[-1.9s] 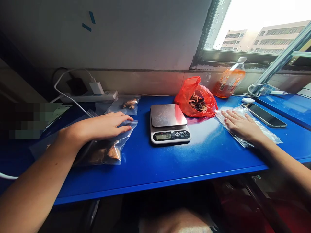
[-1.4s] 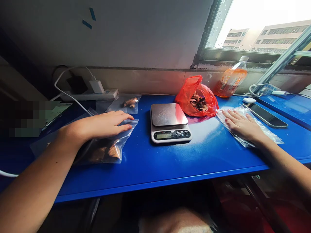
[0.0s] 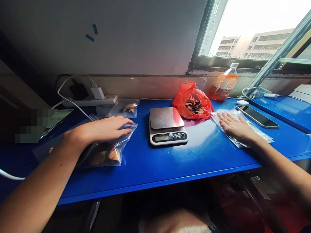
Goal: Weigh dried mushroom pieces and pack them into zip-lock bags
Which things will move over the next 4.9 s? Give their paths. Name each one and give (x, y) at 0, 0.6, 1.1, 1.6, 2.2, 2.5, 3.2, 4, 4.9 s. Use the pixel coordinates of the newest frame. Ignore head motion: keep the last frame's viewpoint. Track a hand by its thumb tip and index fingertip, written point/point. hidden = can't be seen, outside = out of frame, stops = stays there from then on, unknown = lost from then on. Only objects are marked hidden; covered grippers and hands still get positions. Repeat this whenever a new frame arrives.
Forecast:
left hand: (134, 131)/(134, 124) (133, 130)/(134, 124) (133, 131)/(134, 125) (133, 131)/(134, 124) (133, 132)/(135, 125) (133, 131)/(135, 125) (133, 131)/(134, 125) (124, 126)/(129, 121) (128, 127)/(124, 129)
right hand: (221, 124)/(218, 117) (221, 124)/(217, 117) (220, 124)/(217, 117) (219, 123)/(217, 117) (221, 124)/(217, 118) (220, 124)/(218, 117) (220, 124)/(217, 117) (224, 122)/(223, 117) (161, 129)/(157, 129)

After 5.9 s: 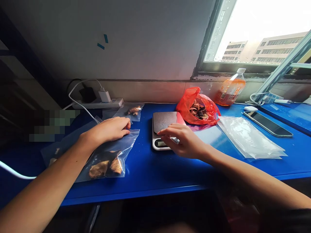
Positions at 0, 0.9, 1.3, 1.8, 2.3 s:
large clear zip-lock bag: (109, 154) (150, 153) (148, 152) (149, 141) (149, 137)
left hand: (130, 131)/(127, 131) (159, 137)/(159, 139) (161, 139)/(160, 143) (156, 135)/(154, 113) (138, 140)/(140, 133)
right hand: (163, 139)/(159, 140) (157, 139)/(166, 133) (161, 143)/(166, 134) (173, 138)/(156, 133) (176, 144)/(159, 116)

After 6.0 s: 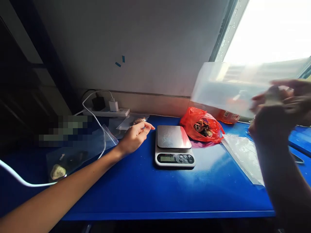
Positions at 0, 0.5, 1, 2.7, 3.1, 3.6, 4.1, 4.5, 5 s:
large clear zip-lock bag: hidden (174, 123) (165, 133) (154, 133) (161, 131) (177, 127) (175, 141) (172, 154) (172, 164)

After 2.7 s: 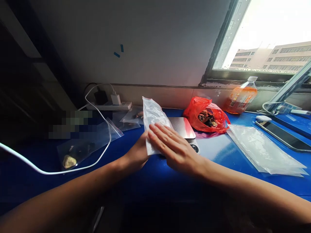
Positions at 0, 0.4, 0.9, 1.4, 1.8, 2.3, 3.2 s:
large clear zip-lock bag: (156, 123) (163, 121) (180, 117) (178, 131) (176, 143) (176, 153) (182, 172)
right hand: (164, 147)/(147, 135) (176, 140)/(162, 123) (187, 123)/(211, 95) (146, 168)/(138, 143) (176, 136)/(174, 117) (185, 118)/(188, 122) (177, 136)/(172, 130)

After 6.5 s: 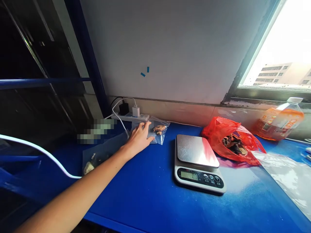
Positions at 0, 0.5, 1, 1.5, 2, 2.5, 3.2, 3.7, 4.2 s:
small zip-lock bag of dried mushroom pieces: (155, 130) (155, 131) (165, 131) (181, 150) (184, 166) (181, 178) (181, 180) (183, 188) (180, 188)
left hand: (152, 137)/(151, 124) (151, 137)/(153, 122) (150, 128)/(151, 112) (161, 140)/(165, 123) (172, 156)/(181, 150) (189, 169)/(188, 172) (190, 174)/(191, 177) (182, 172)/(190, 180) (178, 168)/(187, 175)

